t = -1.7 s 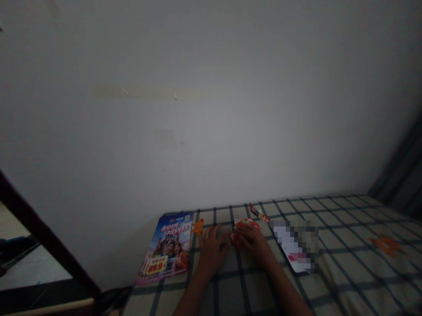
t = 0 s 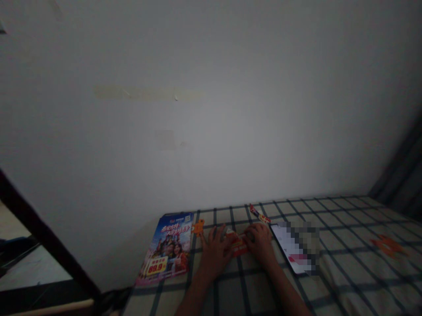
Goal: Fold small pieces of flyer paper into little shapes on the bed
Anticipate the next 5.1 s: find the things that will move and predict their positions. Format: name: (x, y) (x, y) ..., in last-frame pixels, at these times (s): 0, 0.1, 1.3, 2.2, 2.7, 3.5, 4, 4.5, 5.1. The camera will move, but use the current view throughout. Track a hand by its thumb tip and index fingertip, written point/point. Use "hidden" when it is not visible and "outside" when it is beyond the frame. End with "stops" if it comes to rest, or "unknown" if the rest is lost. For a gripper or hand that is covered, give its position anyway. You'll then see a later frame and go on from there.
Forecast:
left hand: (233, 250)/(235, 237) (233, 249)/(236, 238) (236, 245)/(237, 235) (237, 246)/(240, 237) (234, 248)/(239, 240) (237, 251)/(241, 243) stops
right hand: (247, 236)/(245, 233) (247, 236)/(245, 234) (244, 241)/(242, 244) (247, 245)/(242, 244) (245, 245)/(243, 242) (244, 244)/(243, 240) (244, 239)/(241, 238) (243, 243)/(241, 238) (245, 247)/(242, 239)

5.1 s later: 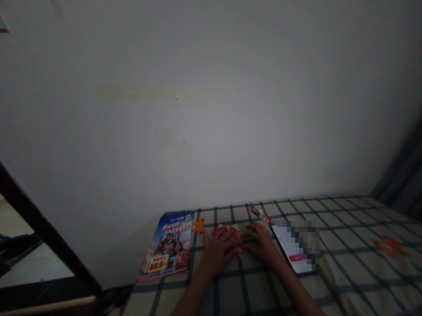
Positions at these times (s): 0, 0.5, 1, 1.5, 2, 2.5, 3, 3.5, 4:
left hand: (237, 251)/(241, 242) (238, 251)/(241, 242) (238, 251)/(242, 242) (238, 251)/(242, 242) (237, 250)/(242, 242) (237, 252)/(241, 241) (237, 251)/(241, 242) (236, 250)/(240, 239) (232, 248)/(235, 236)
right hand: (246, 245)/(243, 238) (245, 243)/(244, 242) (243, 236)/(242, 235) (244, 239)/(242, 237) (245, 245)/(242, 237) (247, 246)/(245, 241) (247, 242)/(244, 240) stops

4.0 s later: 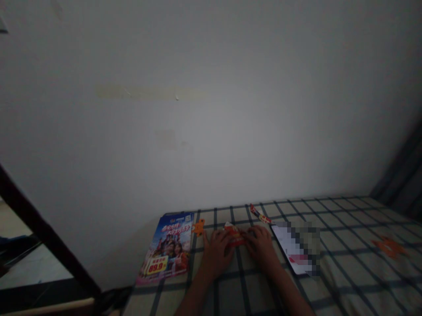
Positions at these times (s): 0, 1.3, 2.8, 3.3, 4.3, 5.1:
left hand: (232, 249)/(235, 237) (233, 249)/(236, 239) (231, 250)/(237, 242) (237, 251)/(242, 240) (239, 255)/(244, 242) (238, 252)/(243, 237)
right hand: (248, 242)/(242, 235) (243, 250)/(240, 243) (244, 242)/(240, 240) (246, 241)/(240, 240) (247, 239)/(242, 235) (249, 243)/(244, 240)

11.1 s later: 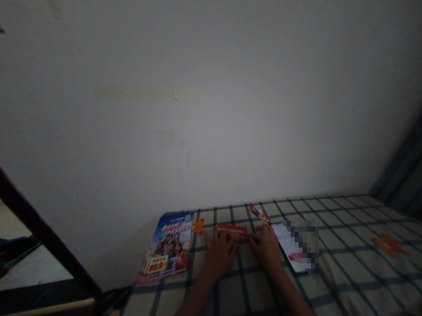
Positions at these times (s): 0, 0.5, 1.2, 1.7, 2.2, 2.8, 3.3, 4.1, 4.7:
left hand: (236, 247)/(241, 237) (236, 248)/(239, 240) (231, 245)/(233, 239) (229, 242)/(231, 233) (229, 243)/(229, 234) (228, 244)/(228, 233) (229, 241)/(228, 234) (226, 240)/(228, 238) (225, 240)/(231, 233)
right hand: (252, 237)/(250, 237) (253, 240)/(243, 230) (248, 247)/(242, 245) (249, 244)/(241, 234) (249, 240)/(245, 227) (251, 241)/(245, 235) (249, 243)/(244, 236) (252, 237)/(248, 230) (249, 239)/(243, 234)

